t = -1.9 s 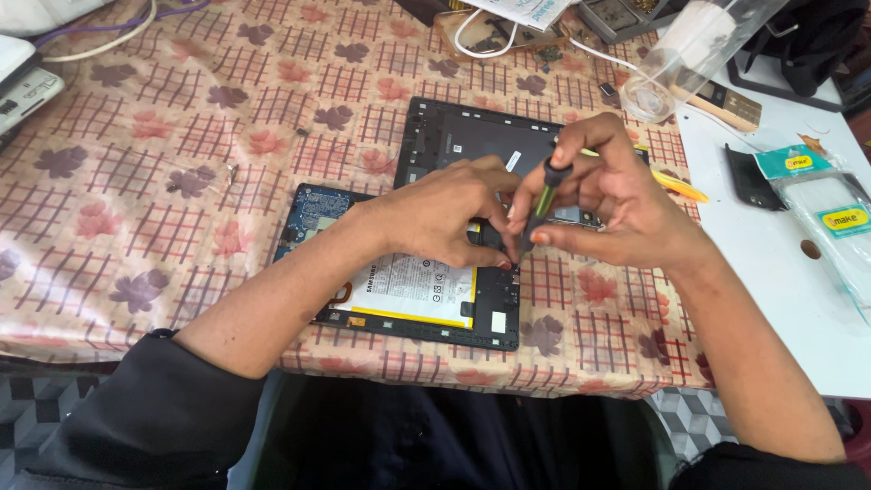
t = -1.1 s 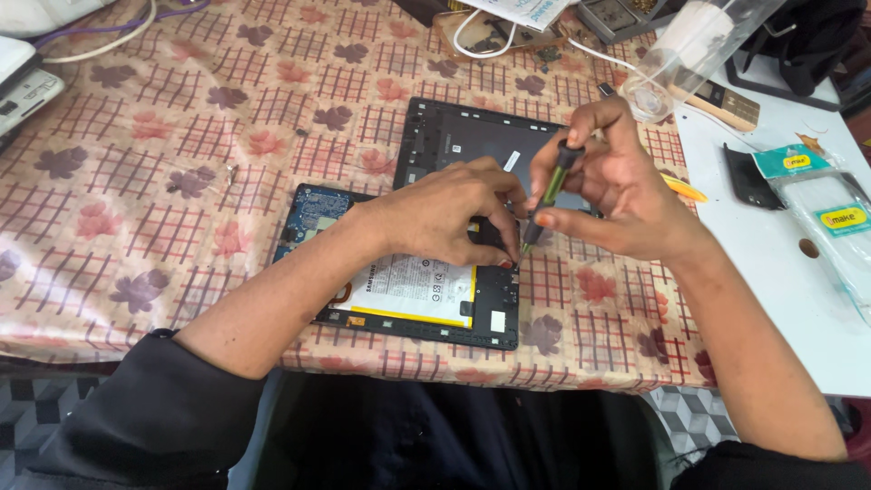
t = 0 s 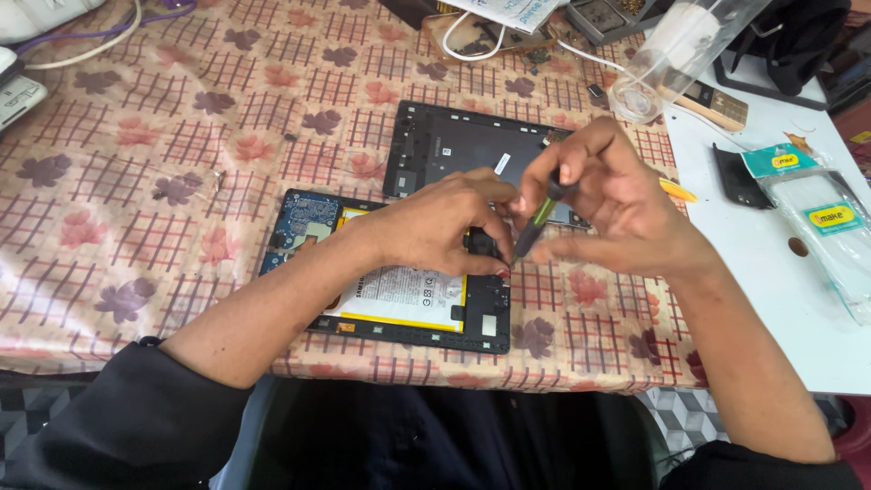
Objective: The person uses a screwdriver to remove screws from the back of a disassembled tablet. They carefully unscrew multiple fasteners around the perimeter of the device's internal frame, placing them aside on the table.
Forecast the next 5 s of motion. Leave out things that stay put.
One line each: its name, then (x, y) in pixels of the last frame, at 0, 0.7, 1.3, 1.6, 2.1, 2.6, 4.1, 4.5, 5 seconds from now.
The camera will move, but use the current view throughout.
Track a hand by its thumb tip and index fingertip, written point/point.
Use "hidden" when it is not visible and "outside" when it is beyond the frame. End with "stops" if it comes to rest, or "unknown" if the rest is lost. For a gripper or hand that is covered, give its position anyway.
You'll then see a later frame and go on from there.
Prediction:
black and green precision screwdriver: (538, 220) (615, 195) (513, 271) (504, 279) (508, 280) (570, 175) (506, 278) (499, 305) (507, 293)
left hand: (498, 280)/(506, 265) (497, 277)/(505, 259) (471, 167)/(469, 153) (466, 167)/(468, 153) (476, 176)/(477, 164) (480, 205)/(492, 200) (474, 191)/(479, 192) (474, 194)/(480, 194) (497, 256)/(508, 231)
right hand: (545, 245)/(574, 177) (609, 206)/(664, 138) (513, 284)/(543, 221) (506, 292)/(537, 229) (512, 296)/(541, 231) (565, 182)/(635, 112) (507, 299)/(534, 232) (508, 338)/(523, 276) (512, 306)/(524, 253)

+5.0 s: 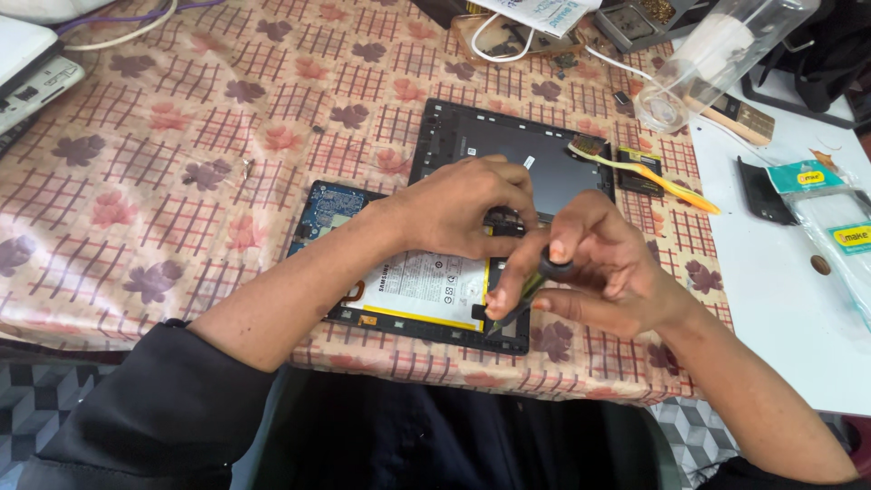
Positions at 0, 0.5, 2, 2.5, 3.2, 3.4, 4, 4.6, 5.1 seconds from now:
black and green precision screwdriver: (527, 293) (520, 276) (585, 210) (543, 266) (612, 177) (611, 164) (536, 228) (524, 241) (526, 235)
left hand: (514, 256)/(527, 231) (486, 260)/(521, 230) (480, 234)/(520, 254) (493, 292)/(505, 279) (527, 289)/(529, 283) (521, 264)/(527, 261) (487, 178)/(452, 166) (493, 179)/(461, 168) (494, 185)/(464, 171)
right hand: (530, 306)/(547, 253) (526, 308)/(551, 237) (576, 226)/(633, 149) (542, 280)/(584, 206) (605, 190)/(684, 116) (608, 173)/(692, 103) (532, 246)/(574, 187) (518, 255)/(557, 196) (519, 250)/(560, 192)

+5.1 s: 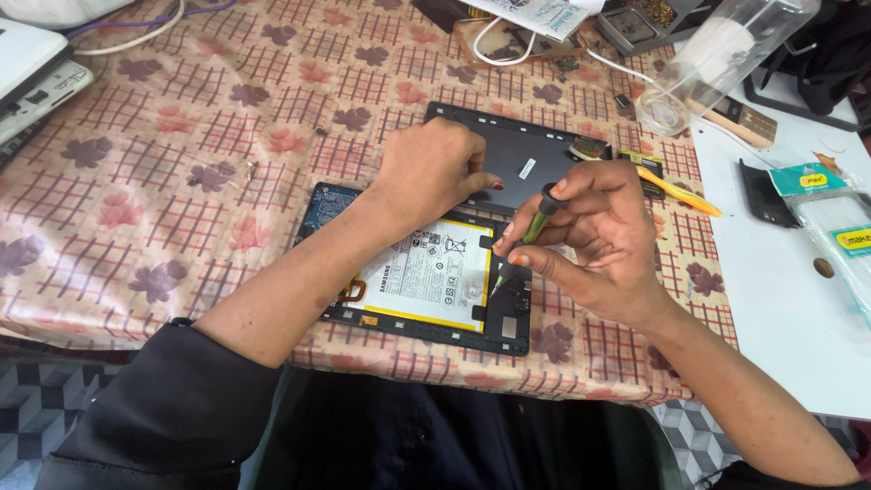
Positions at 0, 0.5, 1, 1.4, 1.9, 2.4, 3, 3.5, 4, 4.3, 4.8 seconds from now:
black and green precision screwdriver: (527, 238) (528, 242) (521, 243) (525, 246) (522, 247) (522, 245) (528, 244) (532, 244) (592, 189) (597, 169) (614, 150)
left hand: (496, 188)/(466, 174) (496, 188)/(468, 176) (502, 195)/(481, 186) (503, 247)/(500, 212) (495, 245)/(499, 216) (486, 269)/(494, 245) (476, 294)/(495, 282) (485, 299)/(485, 281) (475, 307)/(480, 289) (478, 308)/(483, 294) (475, 305)/(478, 285)
right hand: (520, 253)/(561, 196) (520, 260)/(562, 200) (515, 251)/(545, 192) (530, 263)/(563, 203) (520, 275)/(554, 207) (526, 262)/(562, 200) (532, 270)/(571, 202) (535, 260)/(567, 201) (592, 202)/(654, 127) (592, 187)/(656, 112) (604, 166)/(680, 92)

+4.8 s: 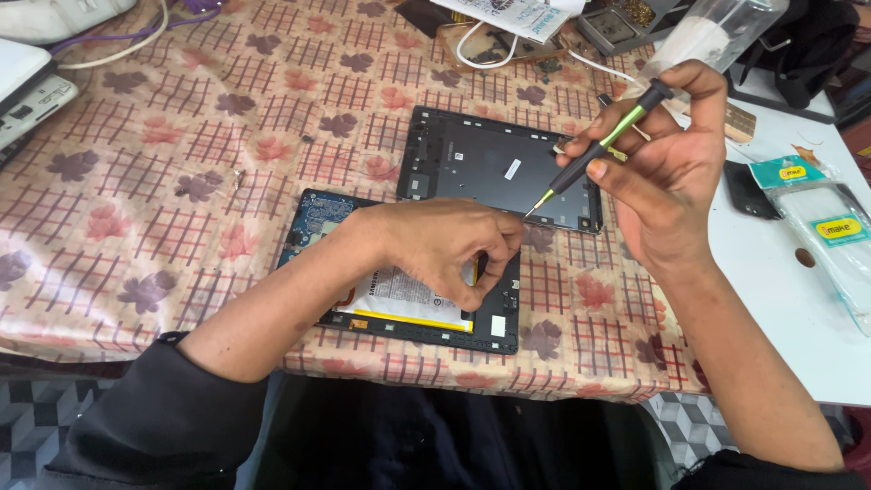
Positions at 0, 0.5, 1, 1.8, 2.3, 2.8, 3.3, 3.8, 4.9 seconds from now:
black and green precision screwdriver: (597, 150) (586, 165) (581, 168) (538, 222) (516, 234) (515, 236) (511, 246) (504, 237) (559, 188)
left hand: (466, 307)/(469, 287) (472, 307)/(468, 287) (470, 305)/(471, 290) (472, 284)/(480, 272) (476, 285)/(484, 264) (477, 284)/(485, 265) (466, 293)/(473, 277) (466, 291)/(472, 275) (465, 307)/(464, 286)
right hand: (588, 166)/(659, 91) (580, 179)/(643, 102) (579, 184)/(640, 100) (535, 235)/(575, 160) (517, 253)/(549, 182) (515, 259)/(550, 188) (514, 260)/(543, 204) (500, 255)/(524, 188) (561, 197)/(618, 129)

